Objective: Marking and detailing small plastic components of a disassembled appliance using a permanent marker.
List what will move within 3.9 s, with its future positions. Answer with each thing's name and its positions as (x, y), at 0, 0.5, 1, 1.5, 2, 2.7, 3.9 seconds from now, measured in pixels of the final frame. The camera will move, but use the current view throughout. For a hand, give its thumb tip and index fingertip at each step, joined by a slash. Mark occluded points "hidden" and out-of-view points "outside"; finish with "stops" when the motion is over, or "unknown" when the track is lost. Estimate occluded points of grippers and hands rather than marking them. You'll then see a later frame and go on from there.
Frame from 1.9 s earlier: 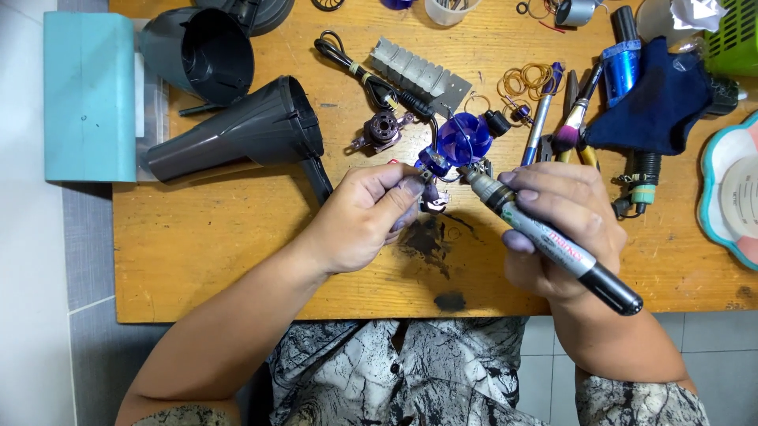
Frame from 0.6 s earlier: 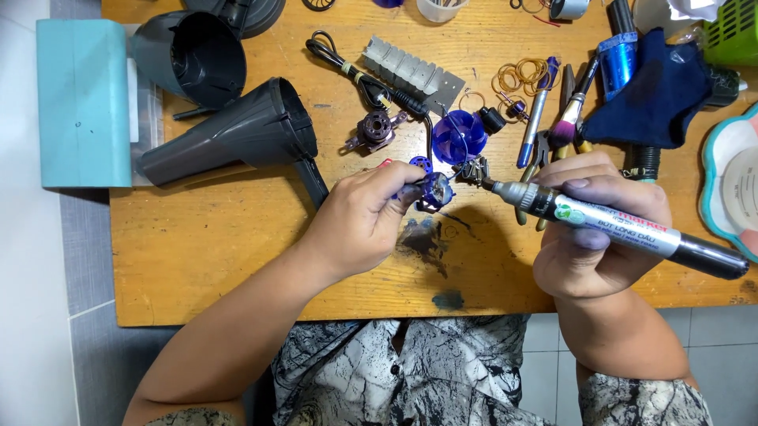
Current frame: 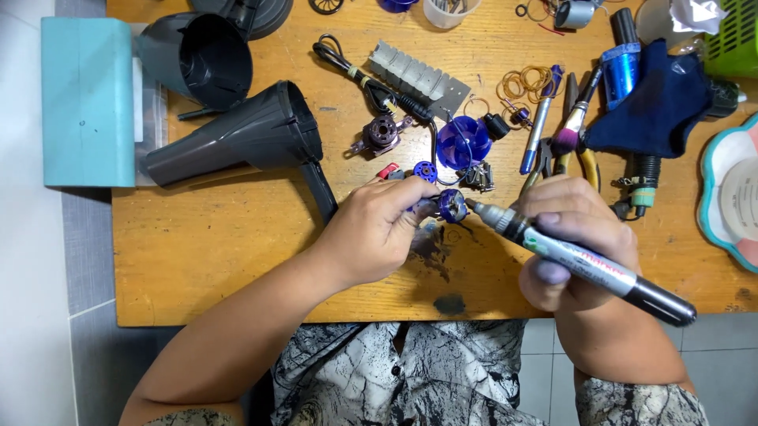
black and silver permanent marker: (580, 263) (609, 232) (600, 244) (590, 263) (598, 253) (587, 220) (590, 204)
small blue cylindrical motor assembly: (449, 206) (440, 222) (438, 214) (441, 207) (440, 207) (439, 218) (440, 215)
left hand: (406, 210)/(436, 201) (391, 215)/(431, 209) (389, 209)/(428, 200) (397, 203)/(428, 195) (394, 204)/(429, 194) (418, 206)/(434, 204) (387, 217)/(433, 202)
right hand: (551, 269)/(545, 222) (590, 243)/(565, 202) (566, 256)/(548, 215) (544, 266)/(543, 226) (552, 251)/(553, 215) (570, 229)/(546, 202) (576, 218)/(554, 188)

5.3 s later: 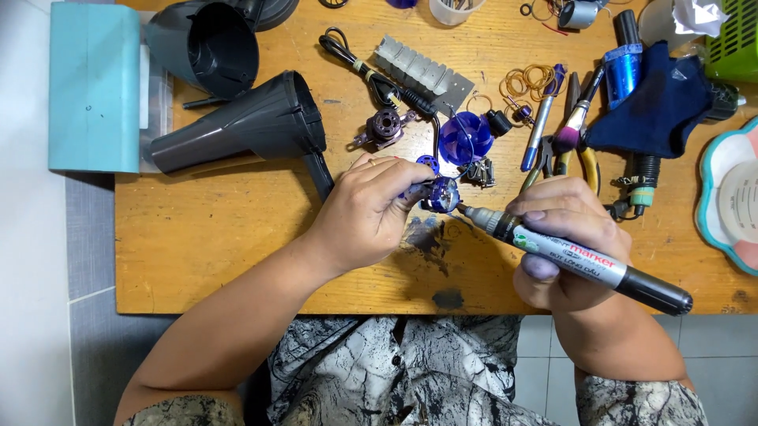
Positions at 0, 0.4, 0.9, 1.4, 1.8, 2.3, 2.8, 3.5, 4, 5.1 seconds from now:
black and silver permanent marker: (574, 257) (605, 243) (596, 244) (587, 245) (571, 265) (556, 277) (557, 279) (579, 246) (577, 245) (498, 197)
small blue cylindrical motor assembly: (441, 195) (449, 204) (449, 206) (443, 209) (447, 208) (449, 207) (450, 209) (448, 221) (447, 217) (442, 190)
left hand: (389, 198)/(429, 181) (408, 197)/(436, 190) (412, 200)/(436, 193) (404, 198)/(432, 196) (410, 198)/(434, 195) (425, 196)/(439, 197) (429, 195)/(442, 198) (401, 203)/(436, 204) (406, 200)/(437, 202) (441, 203)/(454, 184)
right hand: (532, 262)/(534, 222) (577, 250)/(570, 205) (566, 250)/(562, 202) (549, 252)/(544, 210) (526, 267)/(531, 229) (506, 286)/(515, 239) (509, 288)/(514, 240) (540, 254)/(536, 214) (541, 250)/(536, 208) (441, 221)/(485, 194)

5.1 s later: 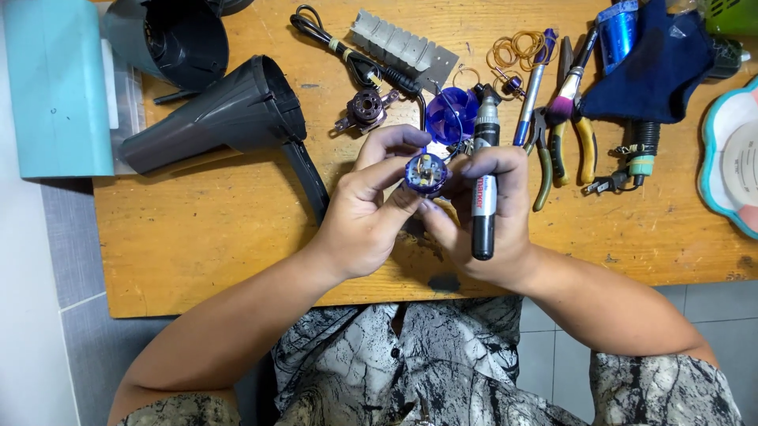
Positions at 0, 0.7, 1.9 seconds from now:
black and silver permanent marker: (484, 178) (515, 169) (496, 159)
small blue cylindrical motor assembly: (425, 174) (443, 161) (425, 155)
left hand: (425, 188)/(438, 167) (422, 206)/(434, 185) (413, 189)/(421, 179)
right hand: (427, 206)/(471, 175) (448, 189)/(502, 172) (438, 183)/(480, 168)

